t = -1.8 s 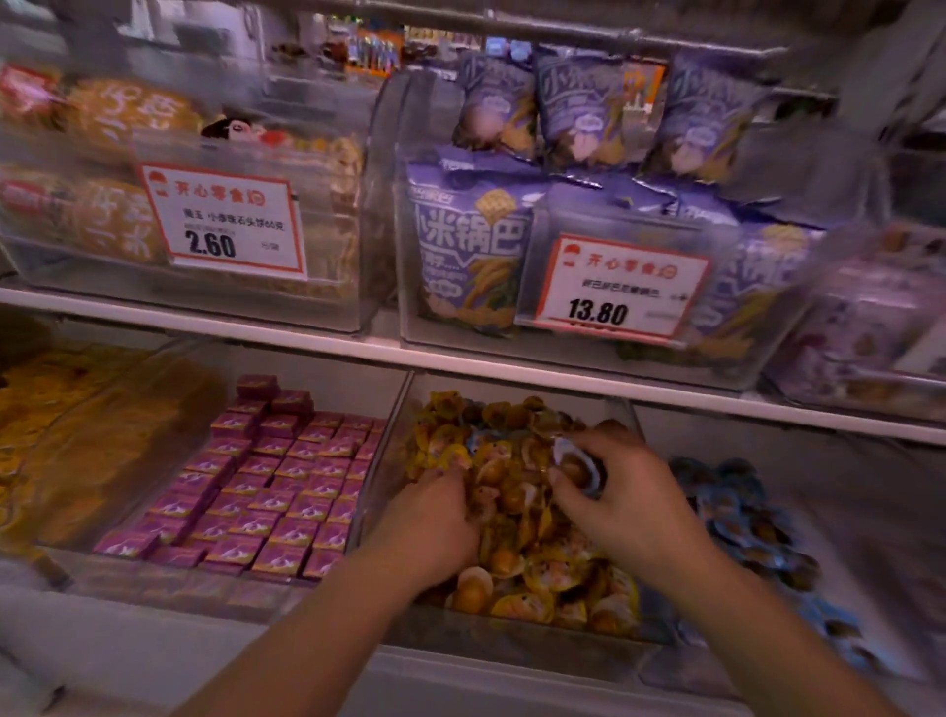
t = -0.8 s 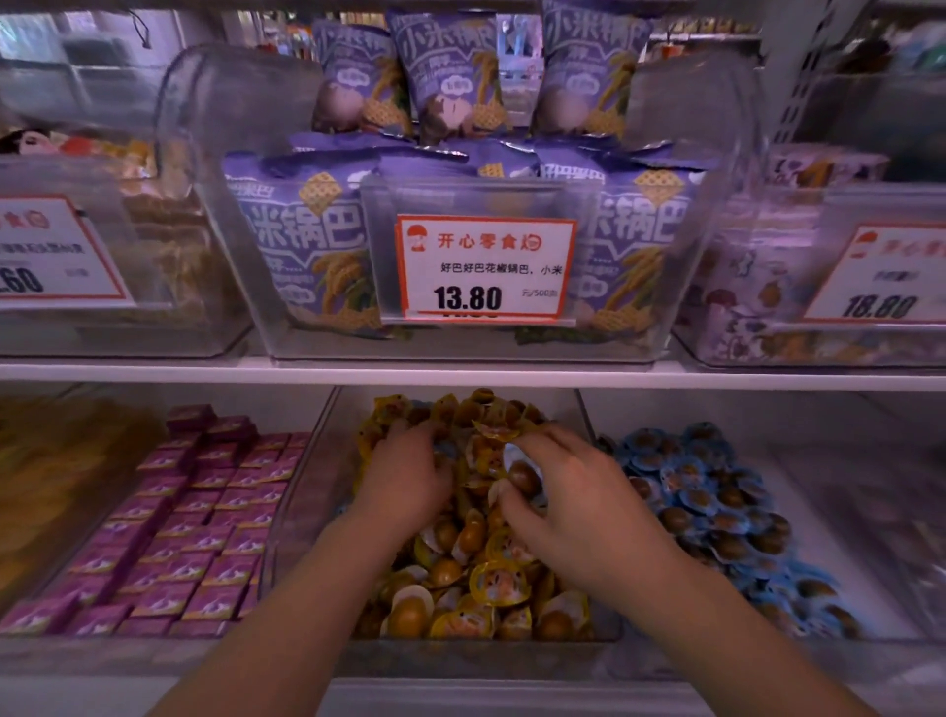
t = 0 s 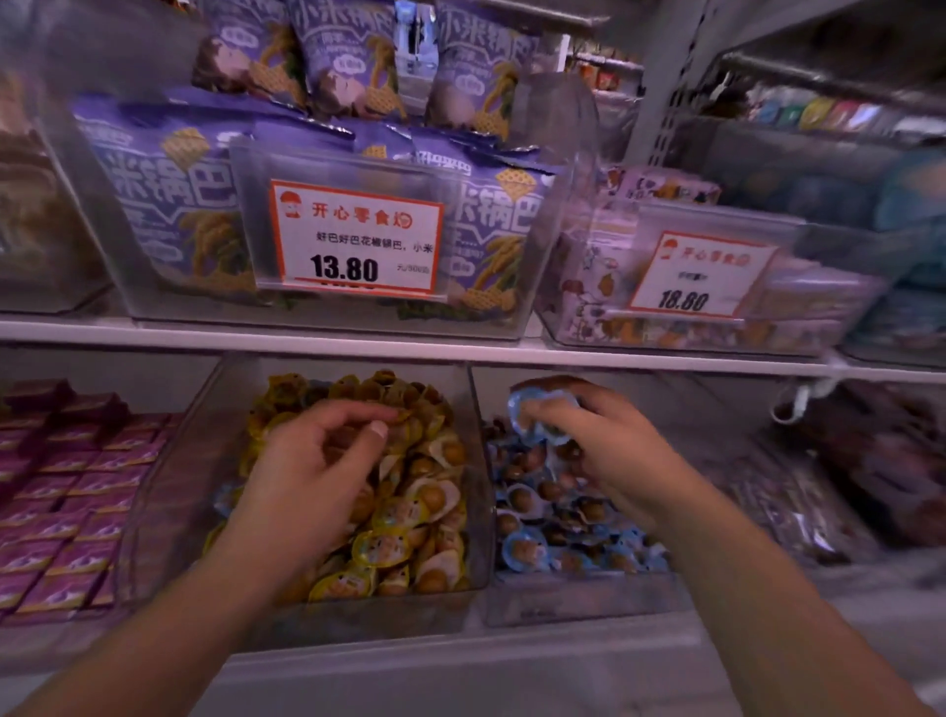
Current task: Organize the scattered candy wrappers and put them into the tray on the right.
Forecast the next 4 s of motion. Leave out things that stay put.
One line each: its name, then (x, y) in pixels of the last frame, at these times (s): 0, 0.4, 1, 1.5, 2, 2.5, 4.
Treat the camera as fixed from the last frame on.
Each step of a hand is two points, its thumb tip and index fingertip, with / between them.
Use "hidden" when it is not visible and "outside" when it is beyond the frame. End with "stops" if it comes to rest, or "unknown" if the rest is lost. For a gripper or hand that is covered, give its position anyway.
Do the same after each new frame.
blue egg-shaped candy pack: hidden hidden hidden hidden hidden (341, 479) (367, 421)
left hand: (380, 424)/(399, 418) (342, 434)/(358, 429) (192, 471)/(238, 418) (196, 481)/(241, 418) (191, 483)/(241, 420) (343, 491)/(353, 441) (348, 427)/(345, 403)
right hand: (520, 406)/(518, 418) (582, 397)/(559, 407) (296, 416)/(305, 390) (303, 437)/(314, 404) (309, 452)/(272, 426) (386, 488)/(347, 442) (400, 407)/(369, 412)

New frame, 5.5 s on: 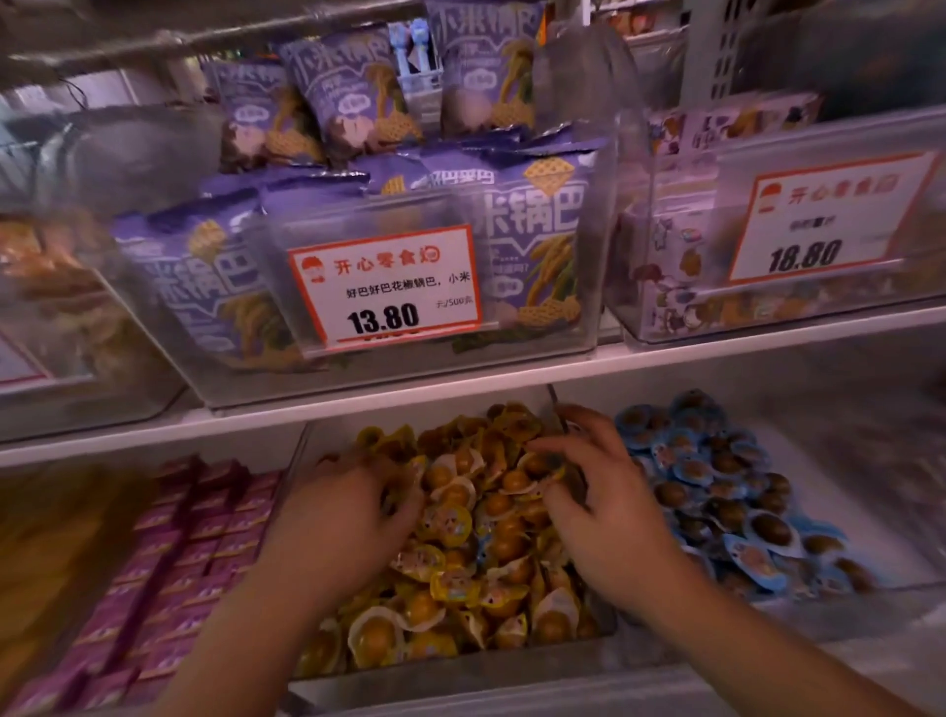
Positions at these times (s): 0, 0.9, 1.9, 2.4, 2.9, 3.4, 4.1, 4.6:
blue egg-shaped candy pack: hidden (436, 473) (392, 476) (515, 456) hidden hidden hidden hidden
blue egg-shaped candy pack: hidden hidden (459, 507) (506, 488) hidden hidden hidden hidden
left hand: (418, 493)/(402, 487) (464, 500)/(463, 466) (415, 482)/(415, 457) (384, 464)/(394, 426) (509, 538)/(507, 485) (477, 487)/(484, 474) (486, 541)/(470, 496) (513, 544)/(503, 494)
right hand: (546, 477)/(526, 447) (550, 487)/(523, 467) (458, 475)/(444, 469) (485, 445)/(477, 429) (539, 481)/(542, 437) (551, 489)/(556, 423) stops

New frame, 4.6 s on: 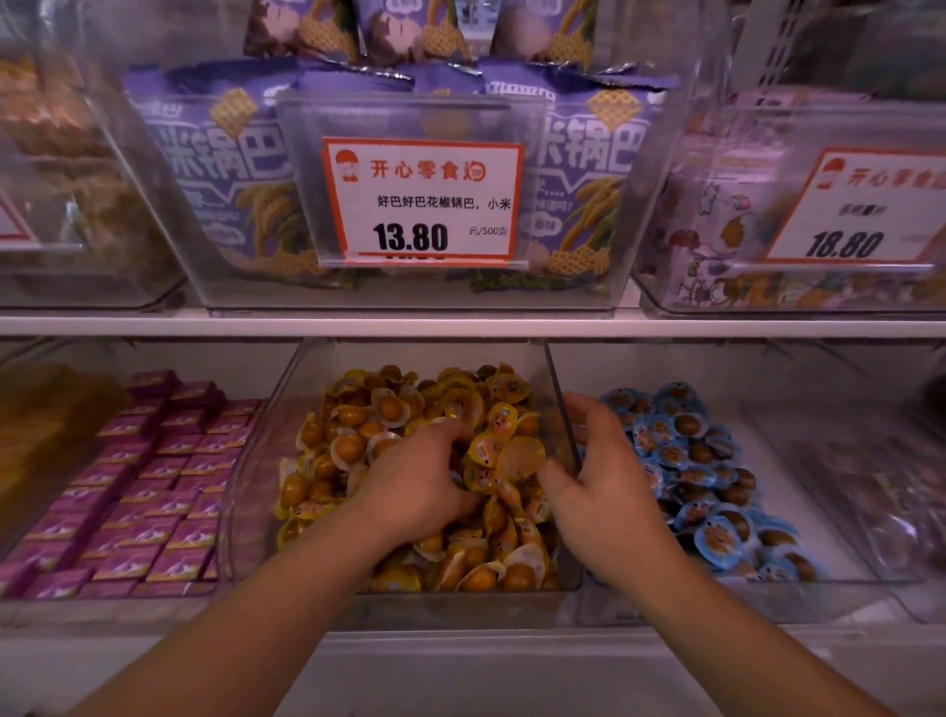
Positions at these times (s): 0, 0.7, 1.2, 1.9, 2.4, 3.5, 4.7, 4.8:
blue egg-shaped candy pack: hidden (473, 423) (483, 417) (523, 413) (531, 409) hidden hidden hidden
left hand: (489, 498)/(485, 451) (454, 419)/(455, 389) (435, 482)/(454, 478) (461, 498)/(458, 425) (477, 415)/(486, 407) (456, 470)/(447, 455) (453, 454)/(448, 439) (469, 453)/(461, 440)
right hand: (536, 451)/(552, 391) (442, 415)/(446, 377) (462, 432)/(462, 397) (499, 427)/(500, 403) (487, 416)/(491, 363) (558, 412)/(552, 423) (553, 425)/(536, 407) (553, 425)/(536, 407)

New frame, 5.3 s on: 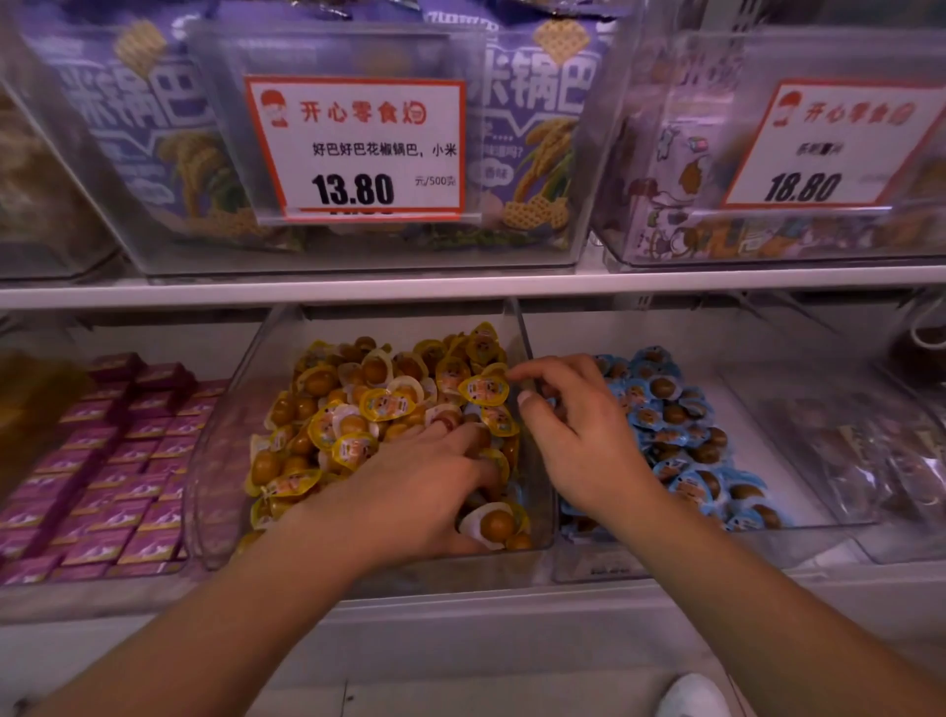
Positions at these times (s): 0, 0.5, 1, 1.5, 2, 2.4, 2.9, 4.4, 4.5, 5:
blue egg-shaped candy pack: (432, 430) (396, 405) (439, 442) (416, 507) (411, 491) (431, 415) (534, 418) hidden hidden hidden
blue egg-shaped candy pack: hidden hidden hidden hidden hidden hidden hidden (301, 553) (301, 553) (320, 509)
left hand: (502, 549)/(498, 488) (424, 413)/(426, 397) (487, 432)/(479, 339) (402, 489)/(407, 457) (425, 535)/(421, 517) (399, 443)/(389, 434) (416, 426)/(422, 412) (303, 482)/(324, 412) (309, 473)/(325, 418) (356, 512)/(378, 479)
right hand: (527, 391)/(507, 374) (524, 390)/(509, 373) (465, 355)/(434, 369) (445, 449)/(444, 432) (440, 443)/(445, 435) (459, 400)/(441, 395) (539, 348)/(526, 355) (296, 547)/(320, 551) (286, 592)/(306, 565) (320, 557)/(324, 548)

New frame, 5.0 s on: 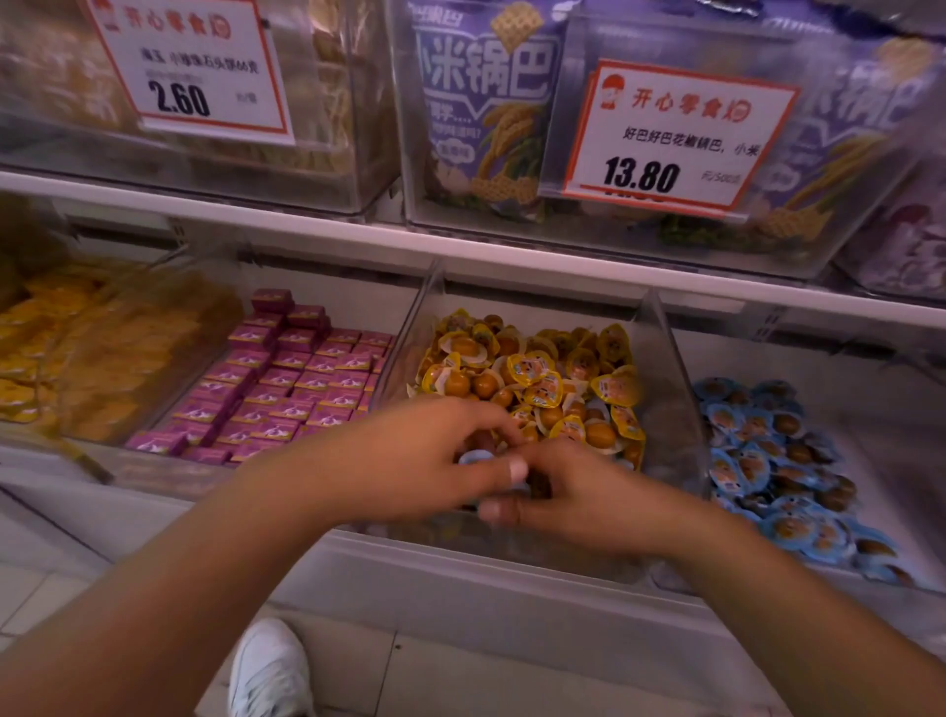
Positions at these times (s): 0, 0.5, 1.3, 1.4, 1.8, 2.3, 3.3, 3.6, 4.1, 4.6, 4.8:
blue egg-shaped candy pack: (479, 461) (525, 391) (598, 407) (638, 395) (768, 398) hidden hidden hidden hidden hidden hidden
blue egg-shaped candy pack: hidden hidden hidden hidden hidden hidden hidden (486, 497) (528, 378) (585, 445) (648, 436)
yellow egg-shaped candy pack: hidden hidden hidden hidden hidden hidden hidden hidden (472, 354) (532, 372) (486, 351)
left hand: (521, 472)/(532, 447) (519, 400)/(534, 391) (632, 415)/(646, 361) (668, 441)/(651, 339) (557, 423)/(578, 434) (530, 517)/(546, 436) (529, 512)/(538, 436) (508, 469)/(532, 424) (520, 360)/(513, 331) (544, 359)/(554, 333) (520, 343)/(530, 326)
right hand: (475, 505)/(471, 498) (573, 349)/(556, 360) (604, 361)/(568, 360) (620, 371)/(599, 354) (748, 392)/(759, 361) (559, 498)/(525, 506) (504, 519)/(497, 473) (540, 462)/(536, 419) (567, 378)/(533, 381) (562, 387)/(532, 389) (610, 382)/(598, 376)

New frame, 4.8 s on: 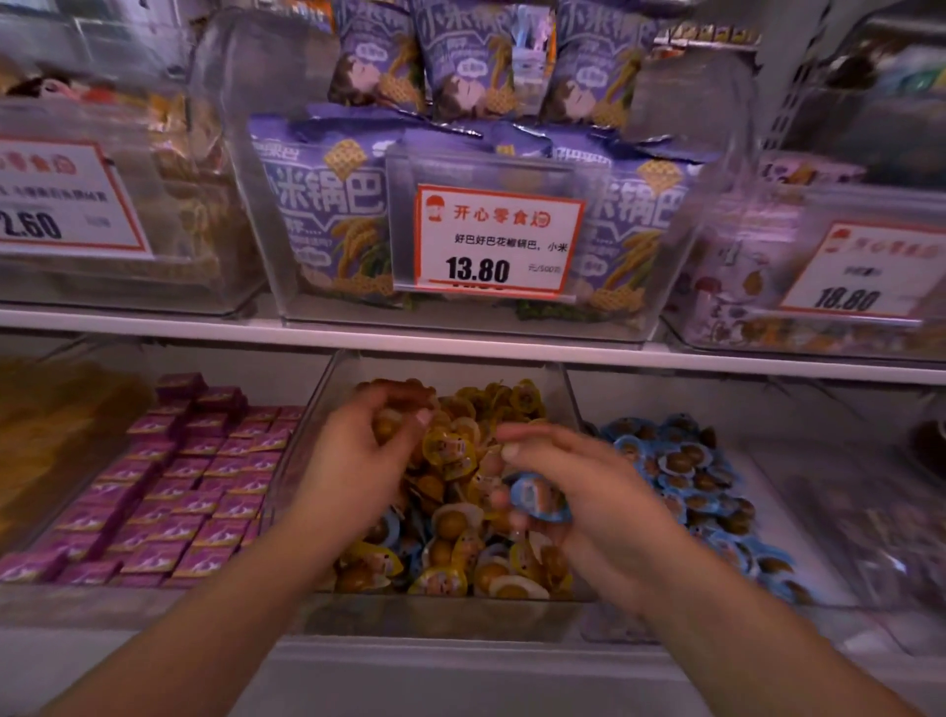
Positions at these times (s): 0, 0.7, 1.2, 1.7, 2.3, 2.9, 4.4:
blue egg-shaped candy pack: hidden hidden hidden hidden (420, 449) (490, 486) (477, 486)
blue egg-shaped candy pack: hidden hidden hidden hidden hidden (423, 533) (436, 460)
left hand: (423, 412)/(430, 395) (382, 507)/(403, 501) (381, 520)/(373, 502) (376, 521)/(375, 497) (429, 478)/(399, 446) (414, 559)/(419, 480) (471, 490)/(448, 445)
right hand: (500, 446)/(490, 440) (602, 401)/(590, 430) (410, 566)/(377, 470) (419, 514)/(407, 457) (438, 434)/(406, 459) (476, 475)/(461, 463) (477, 432)/(444, 461)

